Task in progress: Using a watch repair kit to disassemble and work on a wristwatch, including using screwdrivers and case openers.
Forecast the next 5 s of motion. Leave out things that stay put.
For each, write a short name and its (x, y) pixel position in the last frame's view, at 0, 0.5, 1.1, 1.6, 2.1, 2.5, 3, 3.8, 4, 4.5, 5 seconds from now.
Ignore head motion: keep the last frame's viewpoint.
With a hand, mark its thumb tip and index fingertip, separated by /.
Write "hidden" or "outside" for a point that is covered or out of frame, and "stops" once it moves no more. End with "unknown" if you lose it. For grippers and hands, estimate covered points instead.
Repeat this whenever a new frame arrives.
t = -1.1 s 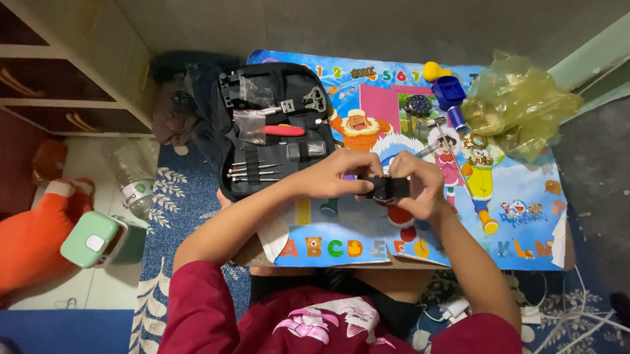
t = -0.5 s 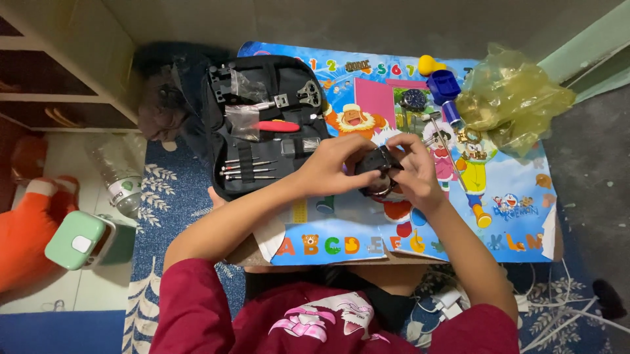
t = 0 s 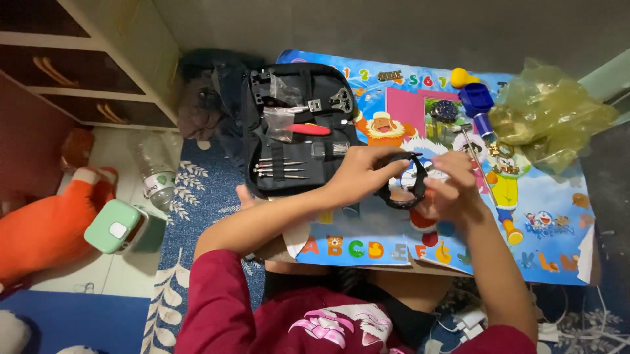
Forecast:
black wristwatch: (402, 181) (419, 180) (404, 173) (407, 166) (434, 164) (454, 161) (475, 167) (449, 180) (436, 177) (441, 189) (445, 188)
left hand: (402, 162)/(407, 157) (407, 160)/(409, 143) (399, 168)/(398, 148) (399, 175)/(404, 143) (412, 188)/(434, 155) (405, 193)/(430, 170) (416, 205)/(439, 172) (403, 174)/(401, 166) (406, 177)/(406, 169) (408, 186)/(404, 184) (401, 181)/(407, 178)
right hand: (415, 192)/(425, 180) (420, 167)/(419, 165) (414, 173)/(428, 149) (408, 197)/(413, 204) (430, 177)/(425, 188) (441, 160)/(453, 137) (481, 148)/(483, 130) (418, 171)/(408, 155) (415, 186)/(396, 154) (412, 188)/(404, 173) (421, 181)/(404, 156)

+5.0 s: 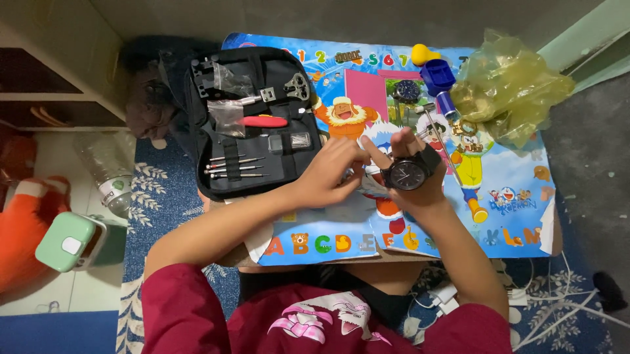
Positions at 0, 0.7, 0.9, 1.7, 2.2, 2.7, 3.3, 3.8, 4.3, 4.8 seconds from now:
black wristwatch: (409, 171) (412, 151) (401, 164) (396, 163) (392, 159) (351, 126) (381, 144) (372, 132) (364, 132) (364, 143)
left hand: (362, 169)/(367, 167) (371, 184)/(379, 156) (375, 189)/(372, 157) (377, 175)/(373, 161) (375, 165)/(369, 155) (351, 132)/(347, 137) (363, 158)/(368, 157) (364, 154)/(355, 148) (357, 146)/(355, 141) (362, 166)/(356, 156)
right hand: (386, 165)/(367, 142) (402, 146)/(406, 106) (383, 153)/(375, 122) (368, 167)/(364, 129) (373, 166)/(372, 127) (356, 175)/(349, 147) (375, 166)/(375, 147) (386, 161)/(374, 145) (373, 158)/(380, 127) (365, 168)/(375, 124)

